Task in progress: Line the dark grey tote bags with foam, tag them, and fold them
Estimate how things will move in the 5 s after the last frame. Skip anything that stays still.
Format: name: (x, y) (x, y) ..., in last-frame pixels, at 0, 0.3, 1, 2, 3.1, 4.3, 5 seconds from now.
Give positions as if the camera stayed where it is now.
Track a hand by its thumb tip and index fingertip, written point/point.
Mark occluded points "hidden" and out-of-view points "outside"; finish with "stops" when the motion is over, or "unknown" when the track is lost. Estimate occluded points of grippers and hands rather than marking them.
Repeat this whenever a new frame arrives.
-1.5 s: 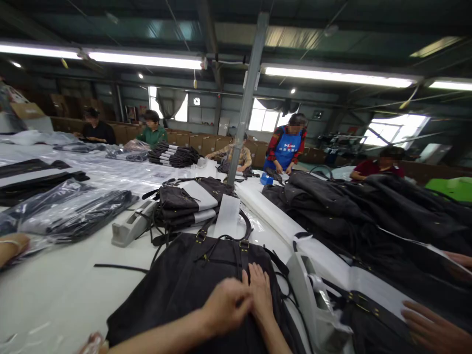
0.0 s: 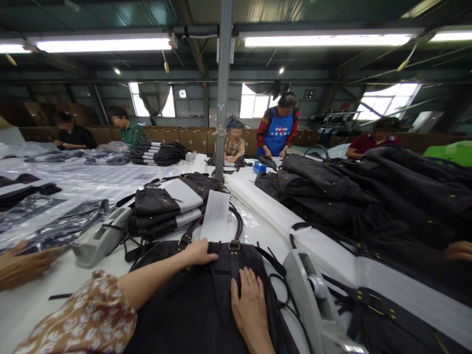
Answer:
dark grey tote bag: (203, 300) (204, 301) (206, 300) (207, 300) (206, 299) (190, 343) (188, 341)
white foam strip: (216, 215) (216, 215) (216, 215) (216, 215) (215, 216) (207, 285) (207, 284)
left hand: (216, 254)/(207, 247) (205, 238)/(207, 236) (208, 236)/(207, 231) (195, 244)/(199, 240) (212, 212)/(203, 201) (173, 342)/(199, 309) (185, 346)/(194, 313)

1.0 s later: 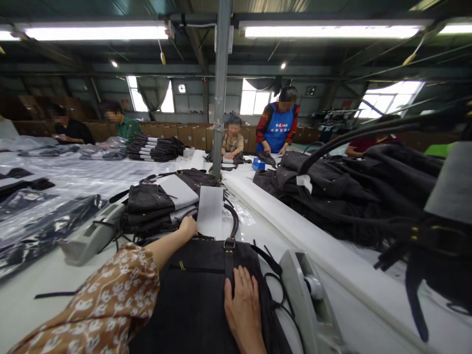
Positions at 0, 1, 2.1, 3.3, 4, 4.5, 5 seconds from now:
dark grey tote bag: (201, 298) (202, 298) (200, 298) (182, 343) (180, 340) (178, 318) (182, 327)
white foam strip: (210, 211) (210, 211) (212, 213) (202, 283) (202, 282) (197, 276) (199, 276)
left hand: (205, 233)/(204, 228) (191, 241)/(195, 237) (208, 208)/(200, 197) (163, 342)/(192, 308) (176, 346)/(186, 312) (173, 348)/(184, 311) (153, 255)/(149, 247)
right hand: (230, 280)/(234, 269) (230, 280)/(234, 268) (229, 279)/(234, 267) (227, 277)/(232, 266) (225, 277)/(230, 266) (193, 271)/(201, 251) (181, 286)/(189, 266)

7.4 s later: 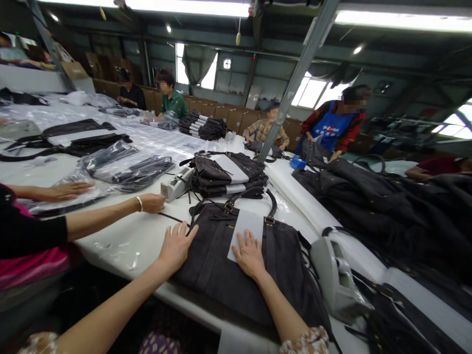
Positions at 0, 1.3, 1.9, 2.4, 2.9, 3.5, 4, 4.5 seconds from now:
dark grey tote bag: (240, 261) (236, 258) (234, 256) (236, 264) (236, 250) (236, 250) (237, 265) (237, 260)
white foam strip: (247, 234) outside outside (260, 195) (258, 192) (257, 183) (254, 207) (247, 251)
left hand: (189, 239)/(198, 225) (220, 308)/(251, 290) (228, 302)/(253, 295) (236, 300)/(255, 294) (229, 274)/(245, 261) (164, 203)/(169, 208) (241, 305)/(258, 294) (242, 301)/(254, 290)
right hand: (234, 245)/(239, 232) outside/(248, 347) outside (275, 240)/(273, 229) (260, 200)/(260, 202) (255, 186)/(257, 190) unknown

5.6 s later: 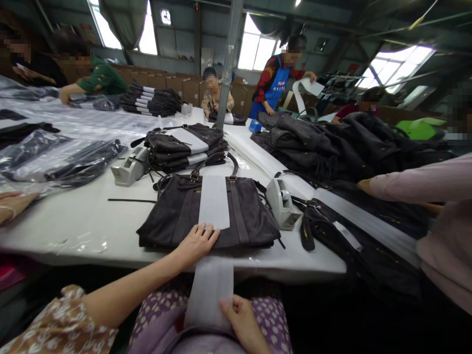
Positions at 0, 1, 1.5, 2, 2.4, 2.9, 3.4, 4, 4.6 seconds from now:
white foam strip: (215, 211) (213, 209) (214, 209) (211, 215) (211, 215) (217, 216) (215, 214) (217, 199) (215, 198)
left hand: (209, 239)/(219, 230) (208, 240)/(219, 230) (211, 241)/(219, 231) (213, 254)/(217, 235) (209, 254)/(217, 238) (208, 242)/(213, 234) (208, 219)/(205, 225) (220, 218)/(225, 203) (230, 228)/(227, 212)

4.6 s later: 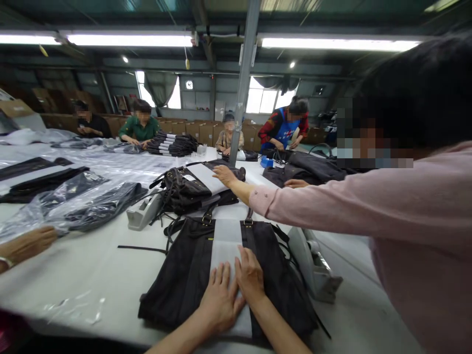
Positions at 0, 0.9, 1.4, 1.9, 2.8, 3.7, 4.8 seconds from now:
white foam strip: (226, 256) (229, 267) (229, 259) (228, 261) (229, 265) (227, 260) (227, 266)
piece of clear tape: hidden hidden hidden hidden (336, 306) (225, 245) (226, 246)
left hand: (246, 299)/(241, 271) (243, 304)/(244, 284) (247, 300)/(245, 280) (247, 300)/(245, 279) (243, 306)/(243, 284) (243, 297)/(243, 277) (243, 305)/(244, 284)
right hand: (238, 259)/(237, 248) (341, 261)/(335, 268) unknown

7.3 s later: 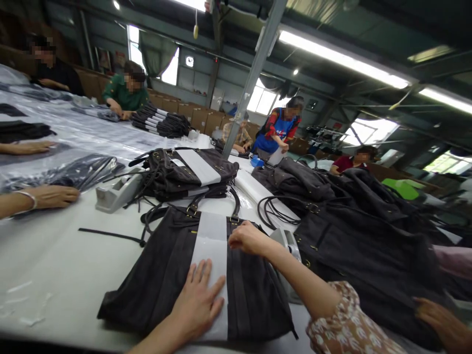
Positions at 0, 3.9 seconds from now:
left hand: (221, 299)/(226, 277) (183, 154)/(184, 157)

